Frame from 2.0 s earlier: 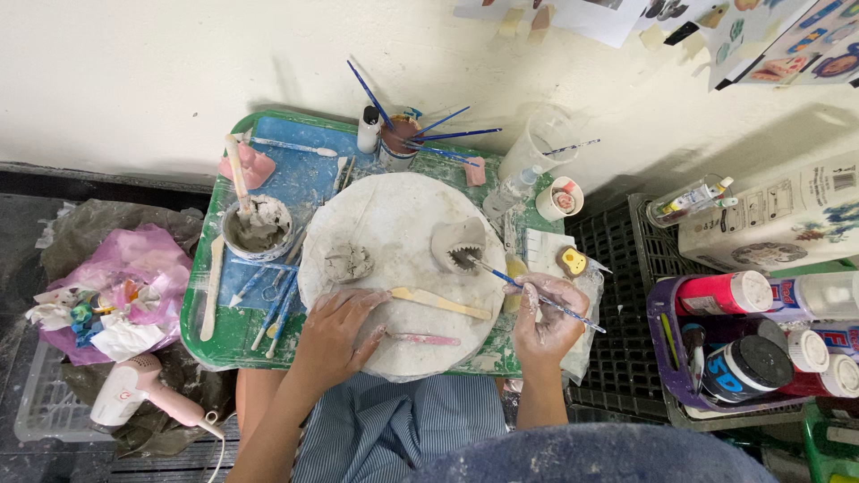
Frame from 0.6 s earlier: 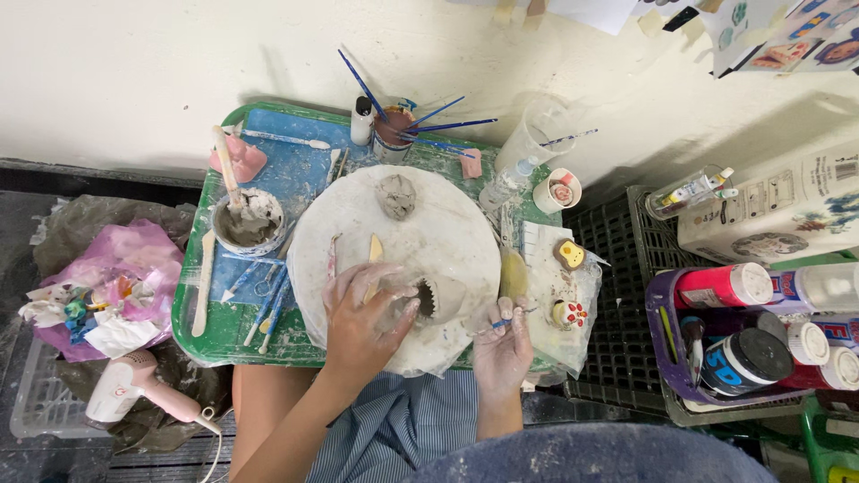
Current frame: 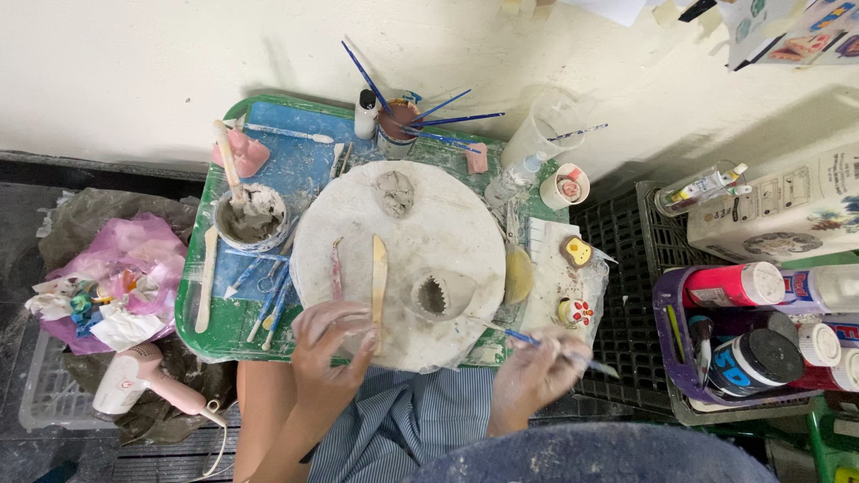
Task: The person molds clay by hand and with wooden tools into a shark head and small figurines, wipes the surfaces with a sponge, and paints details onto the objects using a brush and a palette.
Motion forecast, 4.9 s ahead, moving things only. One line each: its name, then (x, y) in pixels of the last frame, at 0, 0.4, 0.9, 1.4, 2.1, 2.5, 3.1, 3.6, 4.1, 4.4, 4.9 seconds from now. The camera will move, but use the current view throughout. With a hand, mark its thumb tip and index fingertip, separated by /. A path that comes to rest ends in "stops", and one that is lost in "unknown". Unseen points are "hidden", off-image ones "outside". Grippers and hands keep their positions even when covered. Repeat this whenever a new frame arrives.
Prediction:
gray clay shark head: (442, 295) (442, 295) (442, 295) (442, 295) (442, 295) (442, 295) (370, 268) (350, 269) stops
lump of gray clay: (395, 193) (395, 193) (395, 193) (395, 193) (395, 193) (395, 193) (395, 193) (395, 193) (395, 193) (453, 276) (469, 274)
blue-handled paintbrush: (540, 345) (499, 370) (521, 330) (551, 337) (541, 361) (488, 350) (470, 340) (500, 348) (379, 370) (294, 320) (263, 314)
left hand: (376, 332)/(370, 324) (386, 353)/(380, 331) (374, 352)/(368, 329) (369, 350)/(359, 316) (371, 347)/(366, 316) (363, 336)/(349, 310) (398, 275)/(326, 232) (387, 313)/(326, 270) (375, 377)/(372, 361) (282, 355)/(282, 342) (251, 345)/(249, 333)
right hand: (550, 340)/(554, 344) (490, 362)/(512, 369) (528, 326)/(541, 332) (559, 331)/(563, 336) (534, 349)/(549, 354) (497, 340)/(501, 342) (483, 331)/(481, 329) (511, 336)/(507, 332) (423, 334)/(422, 319) (433, 260)/(459, 230) (457, 251)/(469, 241)

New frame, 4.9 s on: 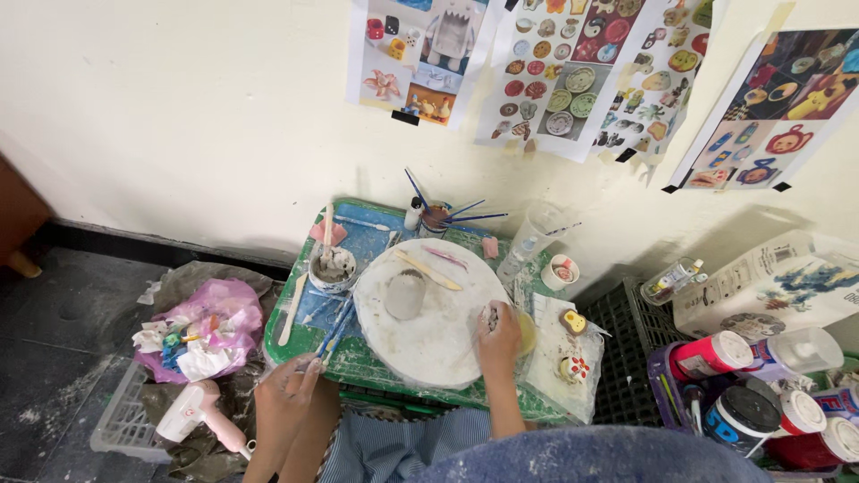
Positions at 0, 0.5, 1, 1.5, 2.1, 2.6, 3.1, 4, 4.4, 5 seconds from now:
gray clay shark head: (404, 294) (404, 294) (404, 294) (404, 294) (414, 302) (421, 309) (444, 328) (447, 344) (441, 342) (439, 343)
blue-handled paintbrush: (330, 335) (326, 338) (339, 299) (383, 262) (439, 250) stops
left hand: (314, 362)/(313, 355) (313, 371)/(309, 362) (342, 310)/(335, 305) (382, 275)/(375, 265) (438, 321)/(375, 272) (434, 324)/(386, 274) (456, 361)/(434, 275) (461, 372)/(421, 303) (445, 376)/(428, 301) (451, 369)/(422, 299)
right hand: (481, 311)/(491, 304) (489, 306)/(491, 301) (475, 306)/(486, 305) (476, 307)/(486, 294) (486, 311)/(490, 299) (482, 308)/(486, 301) (505, 310)/(509, 299) (477, 371)/(487, 349) (473, 380)/(482, 358) (469, 382)/(482, 357)

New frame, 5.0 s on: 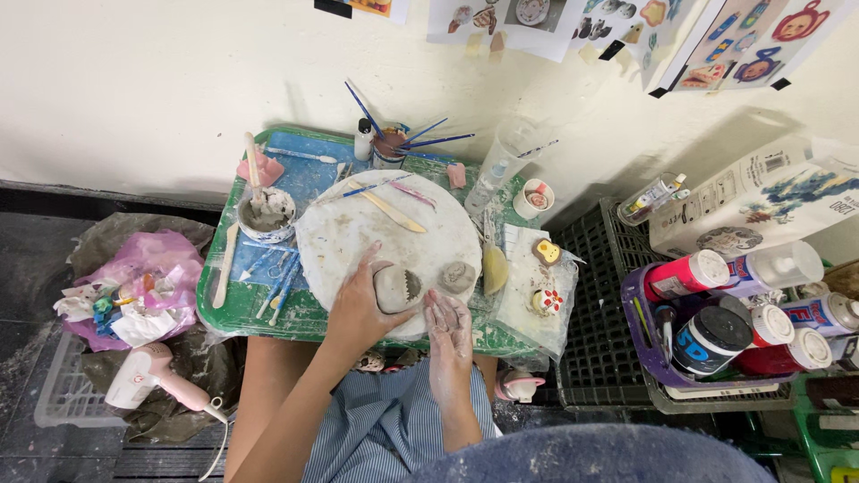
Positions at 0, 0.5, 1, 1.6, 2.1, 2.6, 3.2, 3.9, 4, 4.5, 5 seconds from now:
blue-handled paintbrush: (365, 189) (365, 189) (365, 189) (365, 185) (339, 176) (258, 172) (333, 122) (478, 294) (479, 310) (458, 315) (469, 311)
left hand: (414, 314)/(374, 242) (412, 317)/(372, 244) (403, 327)/(373, 244) (405, 322)/(383, 255) (396, 316)/(366, 247) (242, 273)/(214, 256) (295, 269)/(275, 242) (424, 335)/(394, 254) (422, 331)/(393, 252) (403, 320)/(393, 261) (399, 322)/(387, 255)
right hand: (434, 325)/(447, 297) (427, 323)/(437, 291) (459, 300)/(464, 280) (389, 189)/(384, 177) (400, 210)/(390, 194) (295, 169)/(289, 177) (391, 118)/(387, 123) (523, 315)/(515, 314) (515, 329)/(508, 326) (487, 323)/(482, 321) (486, 321)/(483, 320)

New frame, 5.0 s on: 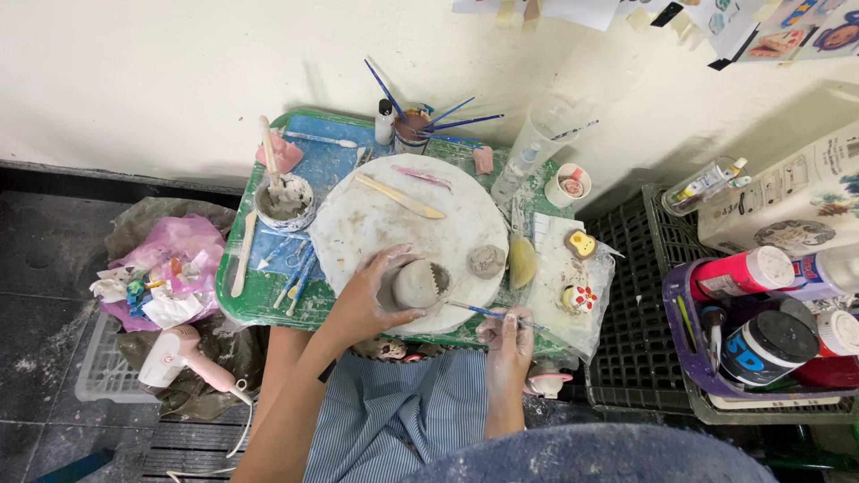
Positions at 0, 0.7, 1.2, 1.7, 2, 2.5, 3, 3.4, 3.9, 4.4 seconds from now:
gray clay shark head: (420, 284) (422, 285) (422, 284) (423, 285) (416, 285) (415, 284) (351, 200) stops
blue-handled paintbrush: (494, 315) (489, 320) (490, 324) (490, 321) (506, 327) (486, 326) (537, 342) (468, 270) (418, 249) (404, 265)
left hand: (419, 317)/(407, 246) (419, 317)/(407, 247) (420, 318)/(408, 251) (417, 318)/(409, 254) (411, 318)/(404, 246) (405, 327)/(408, 250) (334, 251)/(343, 223) (363, 284)/(329, 244) (318, 235)/(325, 193) (319, 241)/(327, 197)
right hand: (511, 316)/(507, 315) (502, 321)/(498, 317) (507, 326)/(502, 323) (503, 323)/(499, 319) (523, 333)/(518, 330) (499, 329)/(496, 327) (549, 345)/(543, 344) (483, 282)/(475, 269) (427, 271)/(425, 251) (415, 287)/(406, 266)

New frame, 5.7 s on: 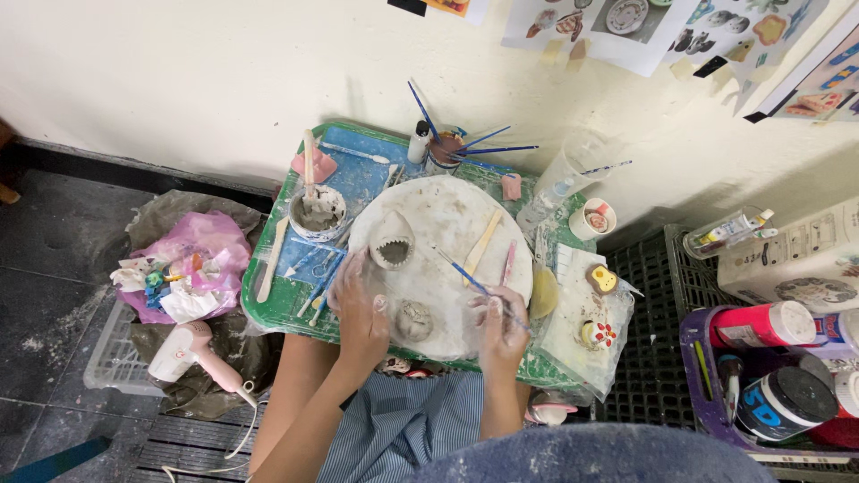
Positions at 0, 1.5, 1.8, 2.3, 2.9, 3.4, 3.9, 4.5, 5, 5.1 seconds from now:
gray clay shark head: (392, 241) (386, 243) (387, 243) (387, 244) (388, 244) (388, 245) (389, 245) (390, 251) (389, 258) (390, 261)
blue-handled paintbrush: (481, 287) (478, 266) (476, 266) (476, 265) (477, 268) (473, 263) (478, 266) (501, 279) (511, 268) (517, 264)
left hand: (382, 295)/(363, 252) (402, 292)/(362, 240) (402, 291)/(363, 241) (402, 292)/(361, 240) (403, 292)/(363, 241) (404, 293)/(363, 240) (403, 293)/(363, 240) (406, 286)/(366, 228) (406, 289)/(361, 235) (406, 289)/(360, 234)
right hand: (490, 299)/(489, 289) (495, 267)/(488, 266) (493, 266)/(487, 263) (493, 268)/(488, 265) (494, 268)/(488, 267) (491, 264)/(485, 260) (496, 267)/(491, 263) (515, 284)/(511, 278) (524, 273)/(521, 267) (527, 268)/(524, 262)

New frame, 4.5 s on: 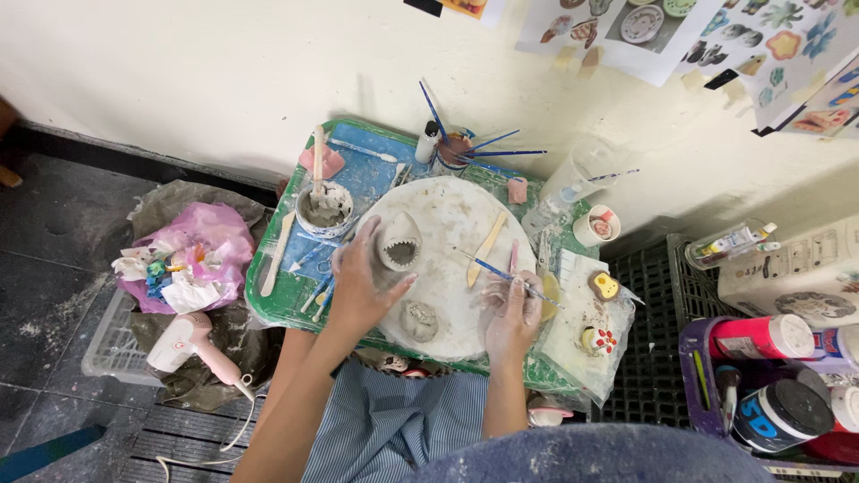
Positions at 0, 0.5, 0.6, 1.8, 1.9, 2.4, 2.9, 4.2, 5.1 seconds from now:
gray clay shark head: (399, 243) (393, 261) (393, 266) (400, 238) (410, 227) (457, 162) (450, 186) stops
lump of gray clay: (419, 319) (419, 319) (419, 319) (419, 319) (419, 319) (419, 319) (419, 319) (408, 309) (315, 306)
blue-handled paintbrush: (505, 275) (515, 265) (521, 261) (524, 257) (528, 257) (528, 257) (533, 258) (443, 365) (442, 237)
left hand: (411, 279)/(372, 220) (410, 282)/(367, 227) (410, 282)/(367, 226) (422, 252)/(366, 186) (429, 244)/(375, 178) (453, 197)/(415, 126) (438, 229)/(406, 142) (397, 305)/(422, 288) (310, 298)/(324, 288)
right hand: (519, 281)/(515, 275) (527, 270)/(525, 264) (531, 265)/(528, 259) (536, 259)/(533, 255) (538, 259)/(535, 255) (542, 263)/(539, 257) (545, 260)/(542, 255) (464, 382)/(462, 367) (447, 251)/(440, 243)

